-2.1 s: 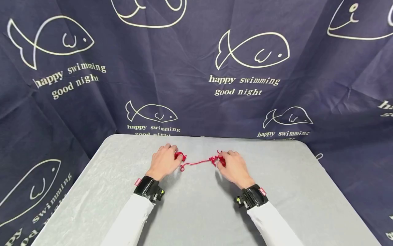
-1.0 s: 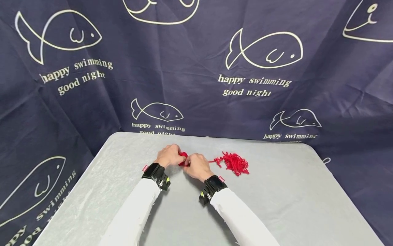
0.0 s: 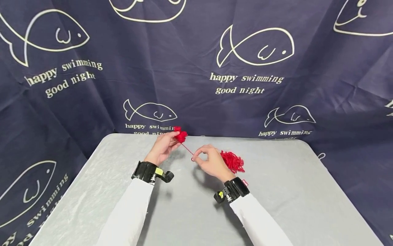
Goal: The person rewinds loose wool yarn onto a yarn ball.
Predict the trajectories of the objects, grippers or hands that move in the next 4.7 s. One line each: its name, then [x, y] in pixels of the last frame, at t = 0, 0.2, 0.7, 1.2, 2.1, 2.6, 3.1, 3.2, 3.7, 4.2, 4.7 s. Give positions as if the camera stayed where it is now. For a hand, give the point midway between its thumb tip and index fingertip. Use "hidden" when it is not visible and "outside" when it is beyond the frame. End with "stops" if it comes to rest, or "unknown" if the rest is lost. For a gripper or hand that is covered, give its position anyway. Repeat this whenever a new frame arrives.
red yarn ball: [181, 135] [180, 132] [183, 131] [177, 121] [195, 125] [194, 120] [185, 122] [185, 123] [181, 115] [182, 117] [197, 143]
loose red yarn: [232, 161] [234, 162] [227, 166] [228, 165] [237, 160] [239, 163] [242, 164] [243, 164] [229, 167] [230, 160] [228, 156]
left hand: [178, 133] [177, 129] [180, 130] [173, 121] [191, 130] [193, 124] [187, 124] [185, 124] [180, 116] [181, 119] [194, 145]
right hand: [191, 160] [195, 157] [211, 147] [212, 155] [197, 152] [198, 147] [201, 149] [203, 149] [209, 153] [217, 140] [228, 119]

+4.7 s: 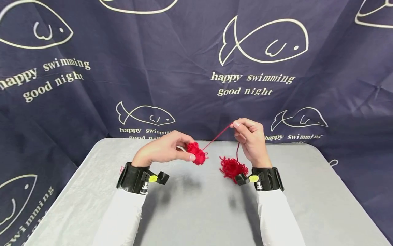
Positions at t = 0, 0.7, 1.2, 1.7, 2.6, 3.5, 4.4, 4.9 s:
red yarn ball: [196, 153] [142, 104] [195, 124] [178, 109] [172, 120] [183, 131] [204, 168] [183, 116]
loose red yarn: [233, 168] [236, 171] [233, 178] [233, 174] [230, 167] [230, 171] [231, 173] [229, 170]
left hand: [193, 156] [143, 104] [193, 128] [178, 112] [170, 122] [181, 135] [198, 171] [178, 120]
right hand: [232, 126] [231, 165] [200, 151] [207, 148] [218, 142] [242, 132] [239, 122] [206, 142]

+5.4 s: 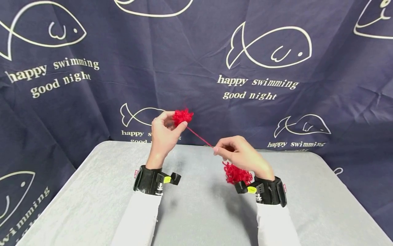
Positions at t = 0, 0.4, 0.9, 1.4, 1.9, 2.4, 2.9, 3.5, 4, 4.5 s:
red yarn ball: [182, 118] [197, 141] [210, 167] [197, 121] [190, 117] [203, 148] [213, 158] [195, 119] [202, 136] [214, 156]
left hand: [180, 118] [194, 145] [206, 170] [191, 124] [188, 120] [201, 152] [207, 160] [193, 124] [200, 138] [211, 160]
right hand: [213, 155] [234, 140] [244, 123] [215, 143] [211, 157] [232, 131] [222, 134] [206, 157] [221, 136] [227, 132]

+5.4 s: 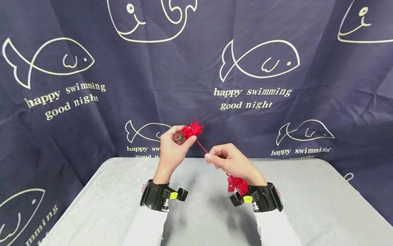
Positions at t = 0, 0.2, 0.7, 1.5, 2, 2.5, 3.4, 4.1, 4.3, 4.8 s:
red yarn ball: [193, 131] [195, 138] [203, 153] [202, 143] [190, 127] [204, 153] [204, 136] [195, 138] [201, 151] [208, 170]
left hand: [191, 134] [193, 140] [202, 157] [197, 148] [187, 130] [202, 157] [198, 141] [192, 140] [199, 155] [202, 172]
right hand: [206, 162] [210, 154] [217, 144] [216, 147] [208, 162] [221, 148] [213, 156] [226, 148] [238, 137] [233, 132]

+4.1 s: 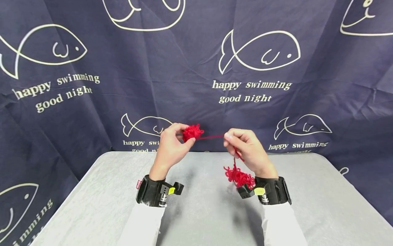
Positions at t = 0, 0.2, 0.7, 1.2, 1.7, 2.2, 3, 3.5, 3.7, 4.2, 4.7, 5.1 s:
red yarn ball: [193, 133] [199, 146] [207, 165] [179, 121] [160, 109] [158, 120] [203, 179] [198, 134] [185, 115] [188, 128] [212, 165] [214, 147]
left hand: [190, 135] [197, 149] [200, 167] [171, 124] [156, 111] [156, 119] [198, 181] [191, 137] [180, 119] [185, 130] [209, 169] [208, 151]
right hand: [224, 142] [237, 131] [232, 126] [213, 146] [217, 173] [231, 156] [246, 123] [217, 146] [214, 160] [229, 159] [239, 132] [219, 139]

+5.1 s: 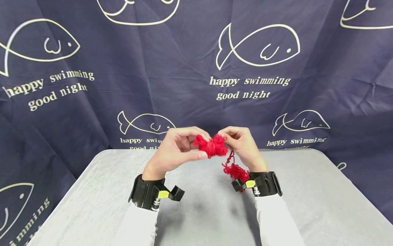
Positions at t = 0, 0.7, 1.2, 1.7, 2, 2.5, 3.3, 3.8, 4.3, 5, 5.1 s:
red yarn ball: [211, 146] [190, 124] [198, 149] [202, 169] [195, 136] [182, 116] [202, 126] [209, 133] [211, 132] [209, 135] [210, 135]
left hand: [205, 150] [187, 127] [196, 152] [194, 170] [189, 141] [177, 121] [198, 131] [205, 139] stops
right hand: [217, 136] [208, 148] [227, 135] [228, 131] [218, 139] [213, 153] [215, 133] [215, 131] stops

